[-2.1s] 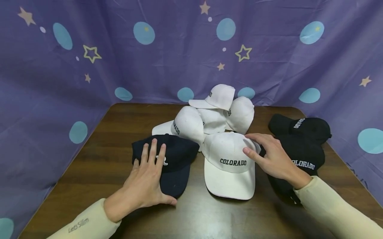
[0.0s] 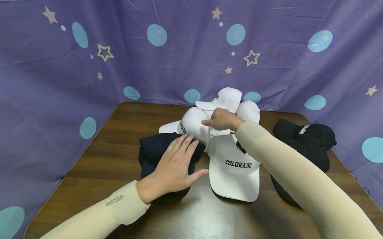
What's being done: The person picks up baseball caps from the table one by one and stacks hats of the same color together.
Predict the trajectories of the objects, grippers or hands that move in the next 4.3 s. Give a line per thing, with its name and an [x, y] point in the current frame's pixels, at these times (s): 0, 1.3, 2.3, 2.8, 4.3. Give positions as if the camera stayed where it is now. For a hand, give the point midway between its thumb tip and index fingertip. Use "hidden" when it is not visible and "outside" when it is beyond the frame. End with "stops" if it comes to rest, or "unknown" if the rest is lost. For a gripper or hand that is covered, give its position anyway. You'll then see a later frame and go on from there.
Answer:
white COLORADO baseball cap: [191, 125] [191, 116] [221, 114] [235, 129] [240, 163]
right hand: [202, 125] [191, 105] [229, 96] [249, 109] [247, 138]

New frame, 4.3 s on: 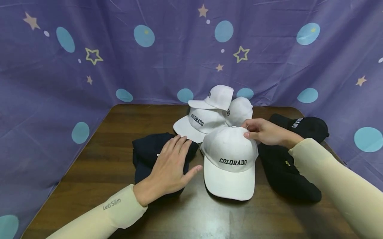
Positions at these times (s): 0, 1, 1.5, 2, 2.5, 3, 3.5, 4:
white COLORADO baseball cap: [230, 160] [227, 161] [221, 162] stops
left hand: [192, 153] [192, 153] [193, 153] [199, 155] [201, 155] unknown
right hand: [238, 135] [238, 130] [240, 109] [230, 93] [226, 95] [222, 96] [223, 97] [217, 87]

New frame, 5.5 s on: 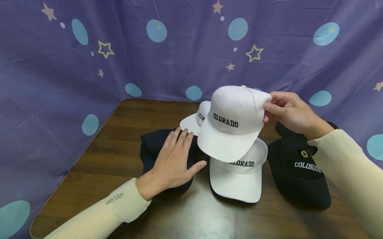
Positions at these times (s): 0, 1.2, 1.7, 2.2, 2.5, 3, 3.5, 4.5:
white COLORADO baseball cap: [232, 121] [242, 160] stops
right hand: [258, 107] [258, 142] [255, 141] [256, 137] [262, 129] [271, 120] [260, 111] [253, 108]

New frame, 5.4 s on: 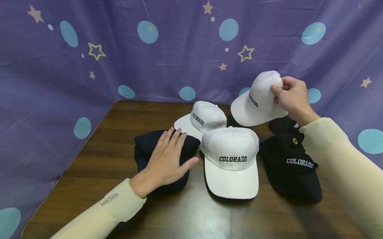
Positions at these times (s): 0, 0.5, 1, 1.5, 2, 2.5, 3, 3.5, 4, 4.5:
white COLORADO baseball cap: [259, 100] [259, 94] [248, 105] [242, 123] [237, 148] [232, 163] stops
right hand: [267, 86] [277, 80] [273, 86] [265, 101] [255, 124] [243, 139] [240, 141] [240, 140] [240, 134] [229, 115]

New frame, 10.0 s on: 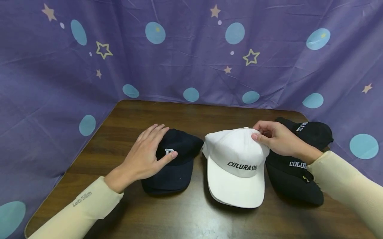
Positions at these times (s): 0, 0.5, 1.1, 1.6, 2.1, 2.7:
right hand: [247, 137] [244, 135] [224, 157] [218, 156] [220, 155] unknown

